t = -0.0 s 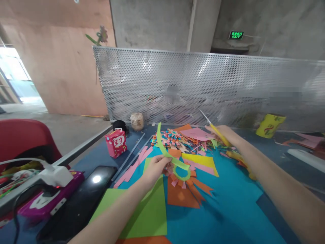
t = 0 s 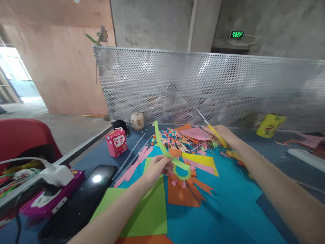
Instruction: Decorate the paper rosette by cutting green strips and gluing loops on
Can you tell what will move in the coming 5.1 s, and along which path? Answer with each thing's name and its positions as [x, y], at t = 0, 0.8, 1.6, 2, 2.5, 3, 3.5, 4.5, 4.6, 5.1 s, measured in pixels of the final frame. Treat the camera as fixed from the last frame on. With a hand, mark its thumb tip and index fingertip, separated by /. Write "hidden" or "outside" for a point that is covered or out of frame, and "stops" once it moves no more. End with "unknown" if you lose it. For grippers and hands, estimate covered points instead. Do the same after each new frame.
yellow and red scissors: [213, 131] [207, 151] [202, 174] [203, 172] [203, 171] [197, 184] [198, 187] [203, 174] stops
green paper strip: [165, 152] [182, 155] [172, 150] [177, 148] [178, 146] [168, 152] [159, 157] [165, 143] [167, 144] [167, 142]
left hand: [174, 158]/[170, 167] [179, 163]/[179, 172] [169, 152]/[170, 155] [176, 158]/[173, 160] [174, 158]/[173, 161] [167, 150]/[170, 151] [162, 158]/[165, 150] [165, 153]/[162, 147] [167, 153]/[162, 145] [168, 154]/[162, 143]
right hand: [201, 128]/[208, 135] [190, 154]/[198, 150] [188, 175]/[192, 175] [189, 172]/[198, 175] [190, 172]/[199, 177] [188, 191]/[194, 191] [192, 195]/[203, 194] [193, 173]/[196, 171] [193, 173]/[197, 174] [191, 175]/[198, 178]

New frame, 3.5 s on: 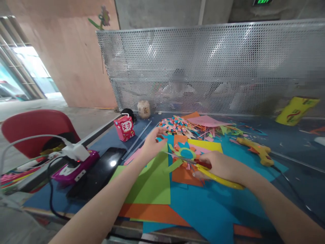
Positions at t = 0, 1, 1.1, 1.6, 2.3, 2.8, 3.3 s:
yellow and red scissors: [201, 167] [208, 157] [207, 157] [206, 158] [204, 158] [202, 159] [215, 134]
green paper strip: [164, 141] [169, 128] [171, 128] [171, 126] [181, 134] [181, 145] [181, 145]
left hand: [166, 141]/[169, 134] [169, 136]/[166, 131] [170, 136]/[166, 129] [171, 136]/[166, 127] [177, 144]/[174, 133] [169, 136]/[168, 131] [192, 126]/[190, 119]
right hand: [194, 174]/[206, 174] [196, 155]/[200, 154] [196, 155]/[201, 156] [194, 157]/[202, 160] [194, 159]/[193, 157] [195, 166]/[202, 168] [215, 133]/[217, 139]

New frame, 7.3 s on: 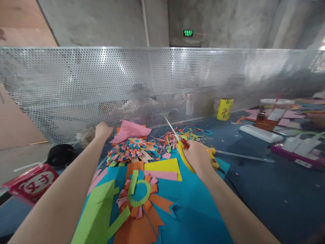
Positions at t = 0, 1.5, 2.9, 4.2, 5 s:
yellow and red scissors: [181, 144] [160, 172] [184, 135] [181, 137] [181, 136]
left hand: [119, 126]/[117, 128] [135, 222]/[134, 197] [169, 136]/[169, 132] [156, 154]/[160, 143] [161, 137]/[164, 133]
right hand: [182, 145]/[183, 150] [158, 173]/[162, 170] [184, 143]/[188, 141] [184, 145]/[187, 144] [182, 145]/[188, 145]

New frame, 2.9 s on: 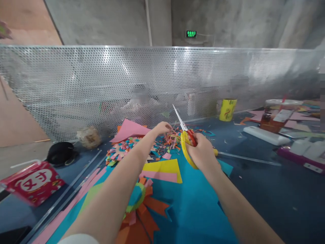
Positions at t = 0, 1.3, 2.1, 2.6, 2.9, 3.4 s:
yellow and red scissors: [185, 134] [182, 136] [182, 136] [180, 139] [175, 156] [166, 173]
left hand: [170, 135]/[170, 132] [156, 154]/[160, 143] [161, 137]/[165, 133] [155, 127]/[154, 121] [125, 148]/[122, 152] [116, 201]/[110, 199]
right hand: [185, 143]/[189, 141] [185, 145]/[188, 143] [183, 145]/[189, 145] [182, 147]/[186, 146] [174, 158]/[178, 155] [166, 176]/[170, 175]

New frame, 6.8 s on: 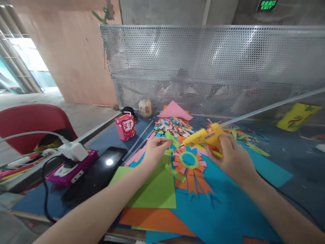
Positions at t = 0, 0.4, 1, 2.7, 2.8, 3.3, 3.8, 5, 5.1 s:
yellow hot glue gun: [208, 136] [207, 138] [208, 137] [255, 148] [252, 153] stops
multicolored paper rosette: [189, 160] [189, 160] [189, 160] [189, 160] [189, 160] [186, 159] [185, 153] [194, 155] [195, 156]
green paper strip: [172, 140] [172, 139] [172, 139] [170, 136] [171, 137] [173, 139] [159, 131] [173, 137] [174, 138]
left hand: [174, 141]/[171, 143] [174, 141]/[171, 143] [173, 141]/[169, 143] [174, 139]/[169, 142] [174, 139]/[169, 142] [177, 141]/[172, 145] [159, 132]/[158, 136] [178, 139]/[174, 140] [178, 140]/[174, 141]
right hand: [209, 147]/[214, 138] [209, 147]/[213, 139] [213, 146]/[214, 138] [239, 141]/[243, 145] [232, 141]/[234, 143] [192, 152]/[195, 152] [191, 140]/[196, 137] [200, 151]/[202, 139] [200, 151]/[203, 140]

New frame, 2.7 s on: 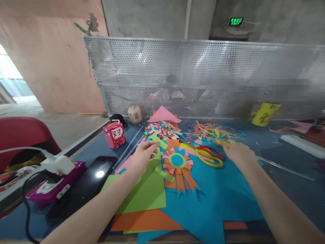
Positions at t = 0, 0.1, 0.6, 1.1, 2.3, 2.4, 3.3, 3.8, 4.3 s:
multicolored paper rosette: [177, 161] [177, 161] [175, 161] [171, 155] [177, 155] stops
green paper strip: [159, 141] [159, 141] [161, 143] [146, 137] [161, 141] [161, 142] [167, 147] [164, 143] [164, 141]
left hand: [162, 143]/[158, 147] [162, 143]/[158, 147] [164, 145]/[161, 149] [148, 138]/[147, 142] [164, 143]/[161, 144] [165, 144]/[161, 145] [167, 149]/[164, 149] [167, 148]/[166, 147] [167, 146]/[164, 150]
right hand: [220, 139]/[223, 142] [214, 140]/[216, 142] [180, 153]/[183, 153] [178, 143]/[182, 140] [184, 152]/[186, 141] [184, 152]/[187, 141] [187, 151]/[191, 144] [186, 151]/[190, 142] [186, 149]/[189, 141]

